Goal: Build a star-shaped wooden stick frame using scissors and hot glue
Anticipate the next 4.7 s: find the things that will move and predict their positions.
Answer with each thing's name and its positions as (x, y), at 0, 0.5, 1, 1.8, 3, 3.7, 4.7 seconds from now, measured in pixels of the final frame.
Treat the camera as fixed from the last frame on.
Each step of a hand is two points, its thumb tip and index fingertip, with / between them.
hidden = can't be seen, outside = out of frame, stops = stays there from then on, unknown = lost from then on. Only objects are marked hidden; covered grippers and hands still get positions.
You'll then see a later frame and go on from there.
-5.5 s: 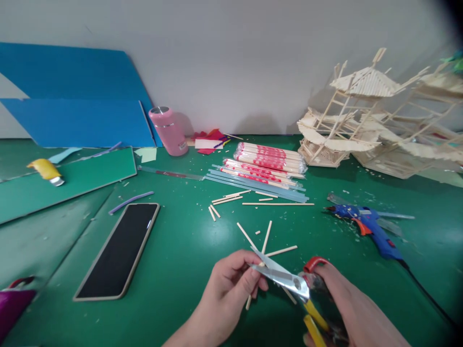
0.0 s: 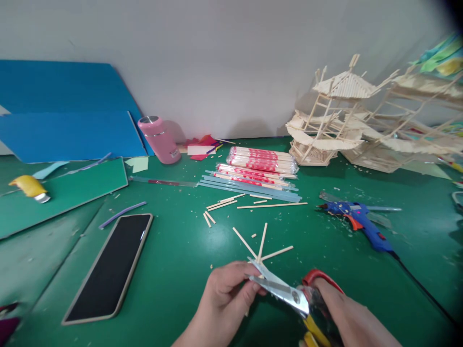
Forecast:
short wooden stick piece: (259, 278) (261, 279) (266, 284) (274, 291) (262, 269) stops
left hand: (261, 282)/(270, 286) (262, 281)/(271, 298) (268, 283)/(272, 307) (270, 293)/(269, 313) (257, 272)/(261, 281) (257, 273)/(260, 285) (257, 273)/(263, 272)

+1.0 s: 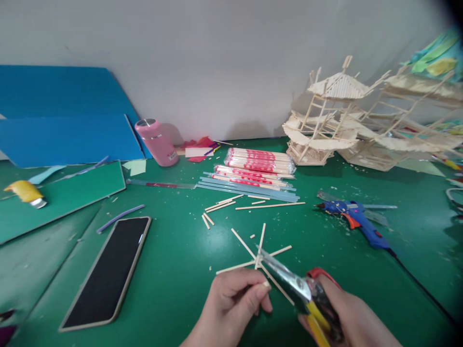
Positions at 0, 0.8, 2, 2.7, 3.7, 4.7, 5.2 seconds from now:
short wooden stick piece: (265, 284) (273, 291) (261, 270) stops
left hand: (266, 283)/(271, 307) (269, 293)/(269, 314) (255, 273)/(260, 282) (256, 274)/(259, 286) (256, 273)/(261, 272) (255, 270)/(260, 280) (256, 269)/(261, 281)

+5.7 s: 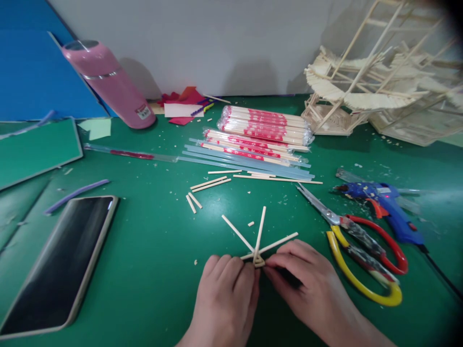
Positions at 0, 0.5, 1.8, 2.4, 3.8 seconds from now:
red and yellow scissors: (348, 231) (348, 231) (348, 233) (372, 245) (323, 270)
short wooden stick piece: (260, 264) (260, 265) (259, 275) (284, 288) (265, 289)
left hand: (252, 272)/(258, 279) (252, 271)/(257, 280) (254, 281)/(259, 288) (303, 293)/(281, 293) (274, 296)/(273, 302)
right hand: (273, 266)/(267, 272) (273, 266)/(267, 272) (358, 263)/(357, 240) (353, 272)/(357, 247) (314, 310)/(317, 262)

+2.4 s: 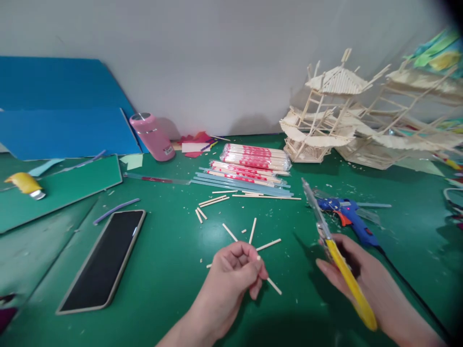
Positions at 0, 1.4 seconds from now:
red and yellow scissors: (328, 241) (289, 257)
short wooden stick piece: (258, 258) (247, 258)
left hand: (268, 259)/(257, 263) (251, 260)/(251, 267)
right hand: (315, 261)/(319, 244) (283, 283)/(286, 250)

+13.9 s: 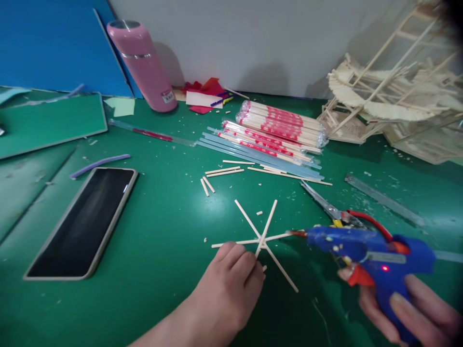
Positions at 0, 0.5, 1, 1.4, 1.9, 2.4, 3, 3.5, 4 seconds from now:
short wooden stick piece: (263, 269) (266, 267) (270, 271) (268, 266) (263, 254) (263, 251) stops
left hand: (265, 276)/(260, 278) (262, 270)/(268, 273) (260, 271)/(271, 279) (261, 268)/(269, 275) (255, 258)/(260, 265) (256, 259)/(260, 265) (257, 259)/(261, 264) (259, 264)/(265, 257) (259, 263)/(266, 257)

